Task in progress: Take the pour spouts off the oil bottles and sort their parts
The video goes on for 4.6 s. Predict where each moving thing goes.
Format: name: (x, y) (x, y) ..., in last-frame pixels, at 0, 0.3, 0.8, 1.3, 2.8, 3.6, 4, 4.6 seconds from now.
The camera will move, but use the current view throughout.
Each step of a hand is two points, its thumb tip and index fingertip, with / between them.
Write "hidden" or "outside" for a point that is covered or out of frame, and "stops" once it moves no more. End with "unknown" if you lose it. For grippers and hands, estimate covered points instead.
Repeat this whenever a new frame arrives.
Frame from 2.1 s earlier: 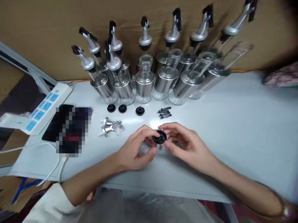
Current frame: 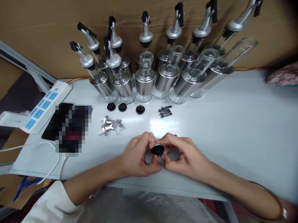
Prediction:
silver pour spout with black stopper: (158, 148) (156, 144) (157, 141) (159, 135) stops
black spout lever: (166, 115) (166, 115) (166, 115) (166, 115) (165, 123) (162, 125) (158, 126) (159, 126)
left hand: (153, 159)/(149, 150) (155, 153)/(152, 139) (154, 150)/(155, 136) (154, 145)/(157, 136) (160, 147)/(168, 137) (162, 150)/(168, 138) stops
right hand: (166, 157)/(159, 154) (162, 153)/(157, 145) (162, 151)/(159, 140) (159, 145)/(163, 138) (173, 126)/(172, 128) (170, 130)/(169, 134) (159, 147)/(158, 129) (161, 141)/(162, 137)

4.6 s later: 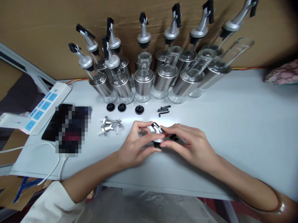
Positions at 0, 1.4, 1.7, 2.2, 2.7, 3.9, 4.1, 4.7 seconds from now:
left hand: (159, 149)/(165, 137) (159, 149)/(163, 135) (161, 148)/(163, 130) (162, 147)/(156, 132) (157, 143)/(156, 133) (156, 149)/(154, 137) (154, 146)/(153, 138) (153, 147)/(155, 135)
right hand: (160, 141)/(161, 137) (162, 138)/(164, 139) (157, 145)/(162, 135) (162, 141)/(154, 130) (164, 138)/(156, 132) (165, 144)/(156, 139) (165, 143)/(156, 139) (162, 144)/(155, 135)

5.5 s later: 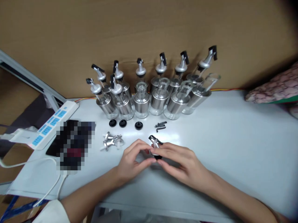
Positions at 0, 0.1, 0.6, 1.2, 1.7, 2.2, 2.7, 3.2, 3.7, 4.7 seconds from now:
silver pour spout with black stopper: (156, 147) (158, 151) (168, 144) (202, 147) (193, 132) (191, 134) (189, 135) (185, 136) (178, 131) (148, 75)
black spout lever: (156, 139) (157, 139) (166, 131) (213, 133) (206, 120) (195, 117) (194, 120) (192, 122) (181, 118) (149, 47)
glass oil bottle with steel sleeve: (142, 103) (142, 103) (142, 103) (146, 102) (160, 171) (167, 175) (168, 177) (167, 176) (162, 170) (146, 115)
left hand: (156, 159)/(155, 151) (157, 161)/(156, 150) (139, 120)/(134, 100) (153, 101)/(144, 92) (172, 146)/(156, 128) (186, 158)/(170, 126) (189, 163)/(176, 128) (187, 161)/(178, 125) (180, 150)/(176, 126) (158, 90)/(143, 72)
right hand: (160, 160)/(150, 152) (159, 160)/(151, 150) (167, 151)/(161, 146) (190, 153)/(202, 150) (182, 155)/(202, 127) (186, 148)/(199, 125) (192, 142)/(194, 132) (189, 144)/(193, 136) (177, 148)/(183, 130) (195, 142)/(192, 129)

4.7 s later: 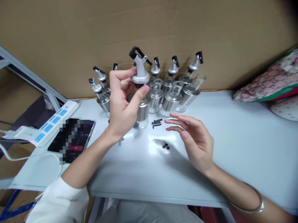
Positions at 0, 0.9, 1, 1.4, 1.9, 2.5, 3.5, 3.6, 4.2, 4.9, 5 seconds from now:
silver pour spout with black stopper: (140, 74) (138, 84) stops
black spout lever: (141, 54) (139, 76) stops
glass oil bottle with steel sleeve: (141, 108) (140, 103) stops
silver pour spout body: hidden hidden hidden (116, 135) (142, 134) (150, 142) (148, 139) (148, 139) (149, 142) (151, 144) (151, 144)
small black spout cap: (163, 147) (163, 147) (163, 147) (163, 147) (163, 147) (163, 147) (163, 147) (163, 146) (159, 132) (156, 135) (156, 135)
left hand: (149, 87)/(137, 73) (146, 91)/(136, 82) (144, 94)/(135, 81) (114, 131)/(117, 132) (135, 135)/(138, 136) (149, 146)/(148, 143) (152, 147)/(150, 139) (152, 147)/(150, 140) (151, 151)/(149, 144) (152, 153)/(150, 148) (152, 153)/(150, 148)
right hand: (182, 131)/(179, 119) (173, 141)/(168, 129) (173, 140)/(169, 129) (171, 138)/(165, 133) (166, 136)/(161, 133) (154, 147)/(153, 145) (166, 149)/(163, 147) (165, 147)/(163, 148) (163, 134)/(156, 131) (160, 137)/(152, 134) (160, 137)/(152, 135)

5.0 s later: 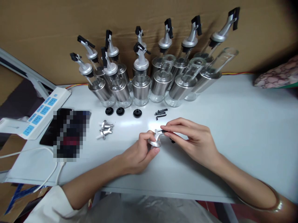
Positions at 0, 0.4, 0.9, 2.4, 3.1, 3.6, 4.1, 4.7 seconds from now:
silver pour spout body: (156, 140) (155, 139) (155, 140) (151, 142) (162, 132) (164, 126) (161, 132) (161, 132)
small black spout cap: (163, 131) (163, 131) (163, 132) (158, 133) (174, 126) hidden hidden hidden
black ribbed stopper: (137, 113) (137, 113) (137, 113) (137, 113) (137, 113) (143, 123) (153, 133) (153, 132)
left hand: (156, 149)/(154, 145) (156, 148)/(153, 142) (156, 149)/(153, 144) (152, 149)/(145, 143) (136, 121)/(140, 105) (141, 126)/(140, 114) (149, 136)/(152, 130) (154, 138)/(149, 131)
right hand: (166, 132)/(158, 130) (166, 133)/(158, 131) (165, 134)/(159, 133) (163, 138)/(158, 140) (173, 128)/(167, 125) (171, 128)/(172, 126) (166, 131)/(162, 130) (166, 136)/(165, 137)

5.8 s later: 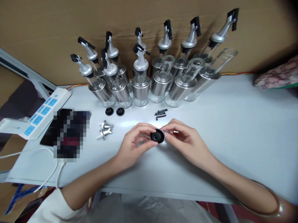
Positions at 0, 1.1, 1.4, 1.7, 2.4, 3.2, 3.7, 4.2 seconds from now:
silver pour spout body: (162, 134) (158, 131) (156, 132) (155, 134) (155, 142) (155, 133) (154, 134) (153, 133)
black ribbed stopper: (157, 136) (157, 136) (156, 138) (155, 139) (155, 148) (156, 140) (153, 141) (153, 141)
left hand: (157, 143)/(155, 134) (157, 142)/(155, 130) (158, 145)/(155, 136) (155, 147)/(152, 139) (152, 156)/(151, 148) (156, 147)/(160, 133) (158, 147)/(163, 133) (155, 142)/(162, 132)
right hand: (161, 133)/(159, 134) (159, 142)/(156, 132) (159, 144)/(154, 134) (159, 145)/(153, 137) (163, 154)/(160, 150) (159, 144)/(158, 138) (158, 142)/(156, 140) (164, 129)/(161, 118)

